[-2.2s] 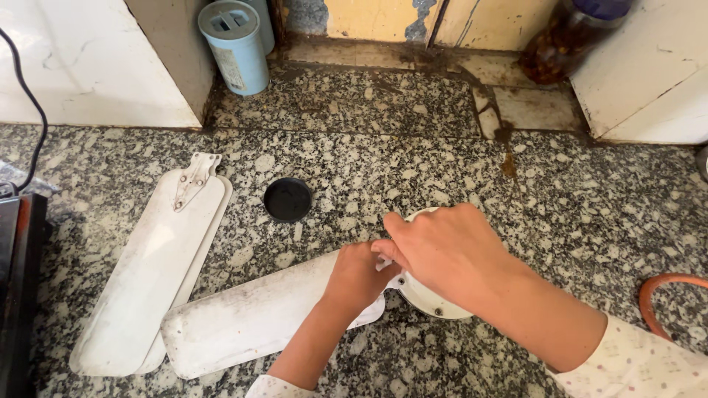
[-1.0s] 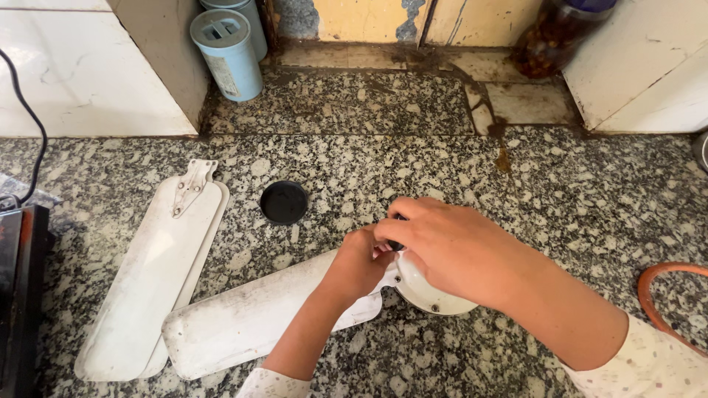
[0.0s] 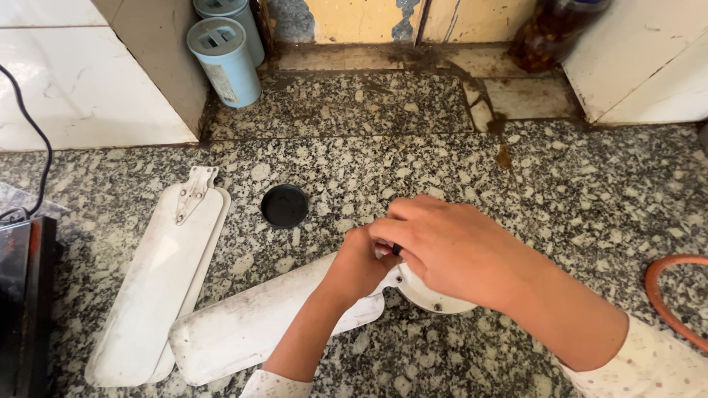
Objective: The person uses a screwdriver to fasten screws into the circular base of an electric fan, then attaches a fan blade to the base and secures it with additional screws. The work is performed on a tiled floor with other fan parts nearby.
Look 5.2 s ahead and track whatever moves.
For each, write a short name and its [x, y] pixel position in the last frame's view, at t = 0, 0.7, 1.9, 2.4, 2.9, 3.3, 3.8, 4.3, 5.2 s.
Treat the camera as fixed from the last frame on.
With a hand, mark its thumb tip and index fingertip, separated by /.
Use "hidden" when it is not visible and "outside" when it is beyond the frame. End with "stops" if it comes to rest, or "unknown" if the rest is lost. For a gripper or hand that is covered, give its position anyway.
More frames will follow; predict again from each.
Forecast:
black-handled screwdriver: [396, 248] [400, 245] [399, 259] [422, 255] [426, 275] [419, 276] [403, 274] [403, 277] [409, 278]
left hand: [405, 256]/[402, 240] [409, 258]/[400, 239] [368, 330]/[370, 240] [370, 331]/[373, 244] [368, 332]/[374, 245] [367, 331]/[374, 244] [367, 331]/[375, 245] stops
right hand: [390, 256]/[379, 245] [420, 249]/[411, 232] [442, 273]/[437, 271] [426, 260]/[442, 262] [468, 292]/[430, 271] [460, 296]/[428, 273] [445, 284]/[440, 273] [444, 284]/[439, 269] [451, 300]/[444, 296]

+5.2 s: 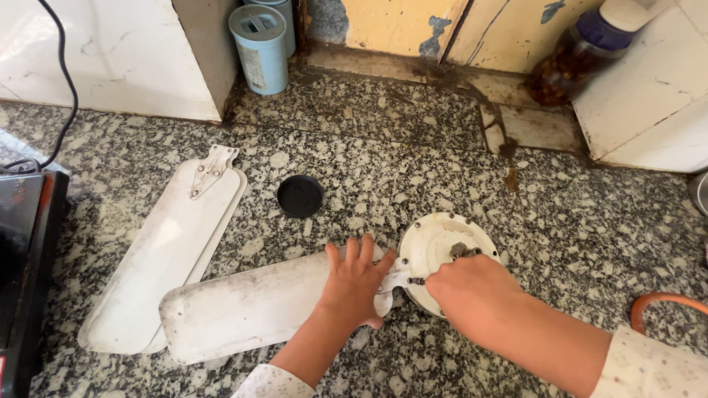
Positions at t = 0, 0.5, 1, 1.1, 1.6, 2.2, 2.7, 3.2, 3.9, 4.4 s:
black-handled screwdriver: [421, 281] [428, 283] [447, 297] [452, 307] [491, 344] [441, 333] [425, 360] [459, 346] [441, 312] [434, 320]
round white fan motor base: [448, 264] [448, 264] [448, 264] [448, 264] [457, 267] [455, 273] [449, 266] [437, 265] stops
white fan blade: [272, 304] [272, 304] [272, 304] [272, 304] [287, 312] [307, 339] outside [545, 357] stops
left hand: [374, 328]/[389, 251] [373, 328]/[390, 251] [374, 332]/[394, 253] [378, 333]/[396, 252] [381, 340]/[365, 257] [315, 329]/[299, 296] outside [402, 319]/[369, 287] [417, 306]/[373, 258] [409, 311]/[375, 254]
right hand: [461, 306]/[454, 301] [439, 289]/[454, 298] [460, 314]/[462, 314] [470, 329]/[460, 313] [506, 367]/[489, 341] [439, 355]/[432, 330] [417, 385]/[419, 354] [454, 364]/[457, 346] [447, 326]/[430, 299] [446, 343]/[430, 315]

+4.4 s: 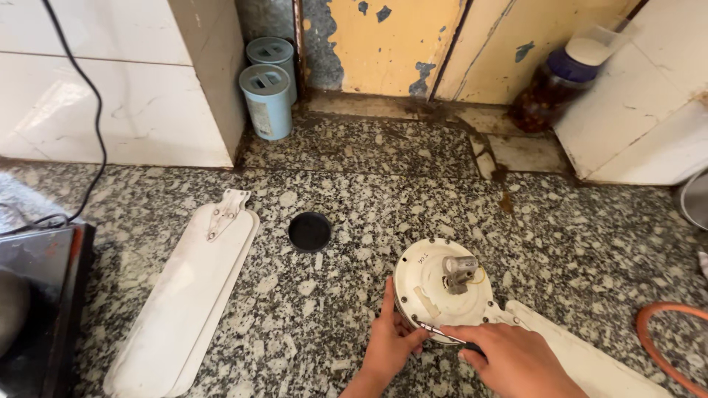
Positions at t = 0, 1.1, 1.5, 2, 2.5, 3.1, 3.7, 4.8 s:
black-handled screwdriver: [451, 337] [435, 319] [421, 317] [437, 314] [438, 313] [435, 318] [430, 313] [421, 310]
right hand: [466, 359]/[447, 333] [450, 335]/[443, 326] [463, 325]/[433, 307] [454, 332]/[443, 296] [453, 326]/[456, 308] [452, 333]/[456, 319] [443, 322]/[459, 313] [428, 308]/[451, 308]

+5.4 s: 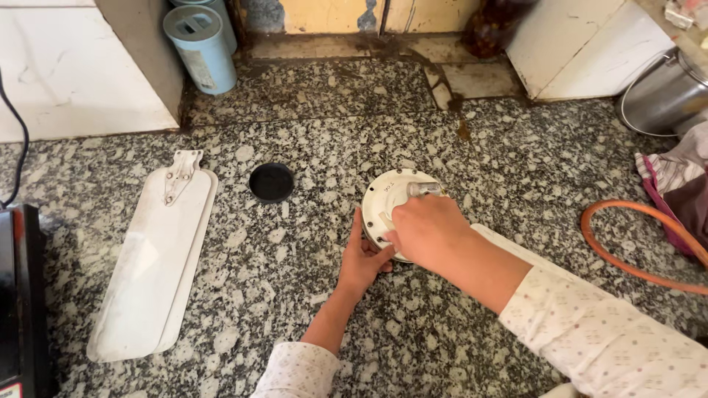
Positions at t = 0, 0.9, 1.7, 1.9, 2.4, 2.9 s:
black-handled screwdriver: [386, 239] [386, 231] [390, 231] [380, 235] [385, 202] [395, 219]
left hand: [394, 249]/[356, 209] [388, 251]/[378, 228] [381, 251]/[375, 230] [381, 250]/[376, 233] [386, 239]/[381, 230] [385, 244]/[384, 227]
right hand: [396, 240]/[416, 233] [403, 229]/[417, 223] [403, 236]/[390, 209] [385, 224]/[400, 213] [378, 212]/[403, 205] [393, 222]/[394, 213]

